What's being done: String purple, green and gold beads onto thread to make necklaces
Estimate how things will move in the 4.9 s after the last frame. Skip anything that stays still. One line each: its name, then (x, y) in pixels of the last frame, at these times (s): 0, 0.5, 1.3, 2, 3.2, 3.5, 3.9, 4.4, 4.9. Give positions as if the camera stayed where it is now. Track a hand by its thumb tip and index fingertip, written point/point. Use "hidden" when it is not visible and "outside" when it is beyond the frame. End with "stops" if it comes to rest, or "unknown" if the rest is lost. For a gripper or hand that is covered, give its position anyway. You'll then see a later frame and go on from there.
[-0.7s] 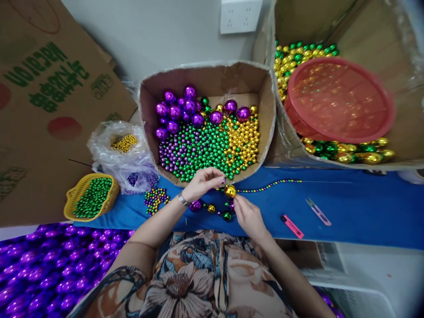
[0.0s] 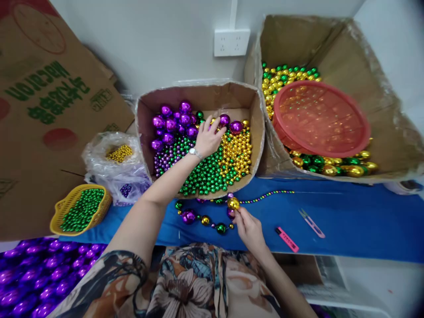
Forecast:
large purple bead: (224, 120) (224, 120) (227, 118) (175, 168) (175, 150) stops
large purple bead: (236, 127) (236, 127) (237, 126) (157, 146) (158, 161) stops
left hand: (219, 137)/(223, 130) (197, 151)/(200, 148) (243, 137)/(234, 124) (169, 173)/(185, 157) (252, 122)/(250, 118) (252, 137)/(252, 134) (228, 135)/(227, 127) (234, 165)/(238, 162) (231, 168)/(236, 164)

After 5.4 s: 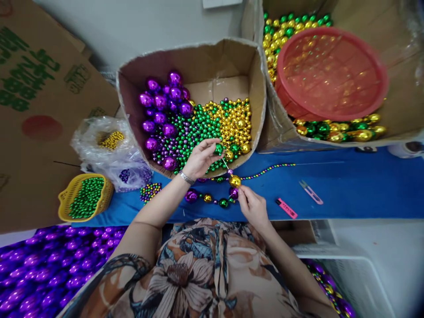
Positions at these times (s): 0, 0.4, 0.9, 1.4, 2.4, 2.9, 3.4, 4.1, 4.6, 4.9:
beading needle: (225, 164) (227, 162) (220, 167) (218, 171) (224, 163) (227, 159) (228, 157) (223, 161) (224, 165) (224, 169)
medium gold bead: (235, 181) (237, 180) (232, 182) (231, 184) (232, 183) (241, 183) (243, 182) (241, 182) (233, 192) (235, 190)
small purple bead: (230, 172) (232, 171) (226, 174) (225, 176) (227, 176) (236, 175) (238, 173) (235, 175) (228, 186) hidden
medium green bead: (219, 149) (215, 151) (208, 158) (207, 160) (222, 168) (232, 167) (234, 166) (229, 168) (223, 181) (221, 188)
small gold bead: hidden hidden hidden hidden hidden hidden (235, 127) (219, 153) (216, 176) (218, 181)
left hand: (215, 145)/(222, 141) (214, 150)/(218, 145) (208, 151)/(214, 150) (208, 153)/(214, 154) (225, 169)/(228, 163) (233, 133)/(236, 137) (232, 134)/(236, 130) (217, 153)/(221, 148) (217, 175)/(214, 172) (216, 179)/(215, 178)
right hand: (240, 191)/(235, 189) (242, 191)/(237, 189) (239, 192)/(234, 189) (239, 192)/(234, 190) (237, 189)/(236, 176) (245, 189)/(245, 175) (248, 190)/(248, 176) (246, 189)/(244, 177) (239, 197)/(235, 183) (236, 197)/(229, 185)

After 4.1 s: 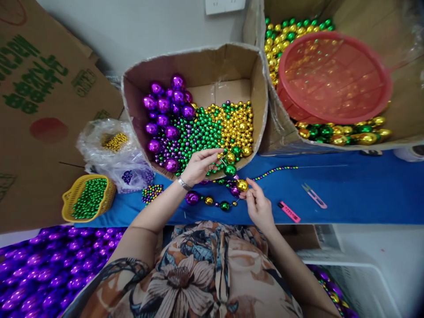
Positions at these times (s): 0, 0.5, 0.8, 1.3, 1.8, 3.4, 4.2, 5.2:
partly strung bead necklace: (209, 201) (209, 201) (210, 201) (208, 202) (214, 199) hidden (214, 194) (214, 194)
beading needle: (225, 163) (226, 168) (226, 172) (227, 181) (290, 170) hidden (224, 182) (228, 186)
medium gold bead: (242, 185) (235, 195) (237, 193) (239, 188) (242, 184) (232, 198) stops
small purple bead: (237, 178) (230, 189) hidden hidden hidden (244, 200) hidden hidden
medium green bead: (231, 170) (224, 184) (223, 191) (223, 195) (249, 198) stops
small gold bead: (221, 155) (218, 179) (220, 184) (237, 188) (255, 193) stops
large purple bead: hidden hidden hidden hidden hidden hidden (203, 164) (215, 174)
left hand: (219, 156)/(223, 151) (218, 178)/(216, 175) (218, 182)/(217, 181) (223, 169)/(224, 167) (244, 204)/(239, 177) (228, 189)/(228, 178) (197, 159)/(204, 158) (216, 178)/(214, 164)
right hand: (248, 193)/(246, 180) (241, 200)/(237, 185) (237, 200)/(230, 187) (234, 191)/(227, 188) (277, 185)/(266, 179) unknown

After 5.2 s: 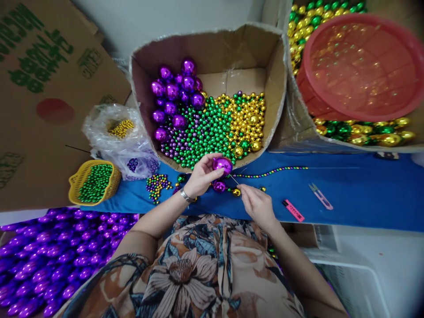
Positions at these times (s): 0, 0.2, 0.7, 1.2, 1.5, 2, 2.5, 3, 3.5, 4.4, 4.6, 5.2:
partly strung bead necklace: (219, 186) (219, 186) (219, 186) (219, 186) (219, 186) (219, 186) (219, 186) (219, 186) (211, 188) (220, 187) stops
beading needle: (235, 180) (234, 181) (227, 175) (219, 171) (223, 169) (225, 170) (228, 172) (257, 186) (249, 194) (253, 169) (243, 171) (244, 177)
large purple bead: (223, 166) (222, 168) (239, 179) (231, 182) (235, 181) (237, 180) (241, 182) (270, 192) (248, 200) stops
small green bead: hidden hidden hidden (208, 159) (213, 160) (215, 161) (219, 164) (257, 183) (243, 194) hidden hidden hidden
left hand: (224, 171)/(222, 156) (223, 171)/(221, 158) (208, 168)/(208, 159) (206, 158)/(209, 155) (212, 158)/(216, 156) (214, 159)/(218, 157) (219, 160)/(223, 158) (256, 180)/(259, 179) (244, 187)/(246, 189) (245, 150)/(244, 142) (238, 147)/(235, 143) (246, 165)/(236, 148)
right hand: (243, 191)/(237, 187) (243, 192)/(237, 187) (247, 191)/(242, 189) (240, 193)/(236, 192) (244, 193)/(239, 191) (246, 192)/(241, 190) (252, 192)/(247, 190) (278, 203)/(272, 199) (256, 204)/(253, 200) (256, 191)/(250, 183) (252, 191)/(245, 184) (249, 191)/(243, 185)

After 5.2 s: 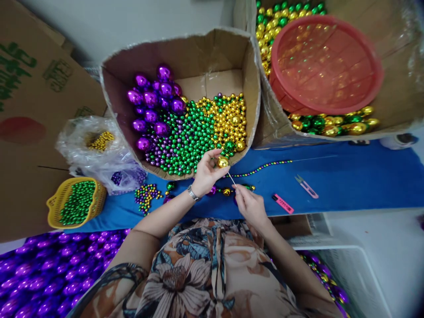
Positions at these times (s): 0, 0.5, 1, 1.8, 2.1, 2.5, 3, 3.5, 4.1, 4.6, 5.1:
beading needle: (231, 178) (226, 167) (230, 168) (230, 169) (233, 170) (232, 173) (223, 181) (223, 179) (226, 171) (230, 169) (230, 166)
medium gold bead: (223, 162) (234, 178) (239, 181) (238, 182) (241, 183) (240, 185) (234, 192) (233, 190) (238, 187) (242, 185) (241, 183)
small purple bead: hidden hidden hidden hidden hidden (199, 166) (213, 170) (211, 171) (232, 179) (235, 176) (235, 174)
medium green bead: (229, 147) (229, 147) (229, 147) (229, 147) (229, 147) (229, 147) (229, 147) (229, 147) (229, 147) (227, 150) (223, 154)
left hand: (230, 167)/(220, 151) (219, 161)/(217, 151) (202, 148)/(204, 146) (166, 154)/(167, 147) (167, 153)/(169, 146) (198, 164)/(201, 160) (213, 169)/(214, 166) (211, 169)/(213, 166) (216, 151)/(218, 147) (234, 152)/(237, 143) (222, 152)/(226, 147)
right hand: (238, 192)/(232, 186) (239, 191)/(233, 186) (242, 192)/(238, 188) (242, 194)/(238, 190) (246, 195)/(242, 191) (245, 197)/(241, 192) (241, 203)/(235, 197) (240, 201)/(235, 196) (244, 197)/(240, 194) (248, 196)/(243, 193) (247, 193)/(242, 191)

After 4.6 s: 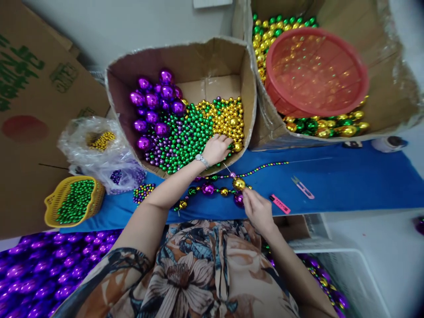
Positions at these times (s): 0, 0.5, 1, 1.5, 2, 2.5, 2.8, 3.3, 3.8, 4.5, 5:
medium green bead: (225, 150) (221, 153) (217, 156) (218, 158) (217, 159) (216, 159) (216, 160) (215, 160) (214, 160) (223, 167) (232, 168)
left hand: (231, 151)/(234, 143) (220, 150)/(224, 147) (217, 153)/(218, 149) (217, 155)/(218, 153) (218, 156)/(215, 153) (216, 155)/(215, 154) (215, 156)/(214, 155) (214, 156)/(214, 156) (214, 156)/(213, 155) (227, 172)/(221, 162) (227, 145)/(228, 145)
right hand: (245, 194)/(240, 191) (244, 191)/(239, 190) (243, 192)/(239, 191) (240, 194)/(236, 192) (239, 194)/(235, 193) (239, 194)/(235, 193) (239, 194)/(235, 192) (239, 194)/(234, 193) (239, 193)/(234, 192) (239, 190)/(240, 184) (243, 188)/(246, 181)

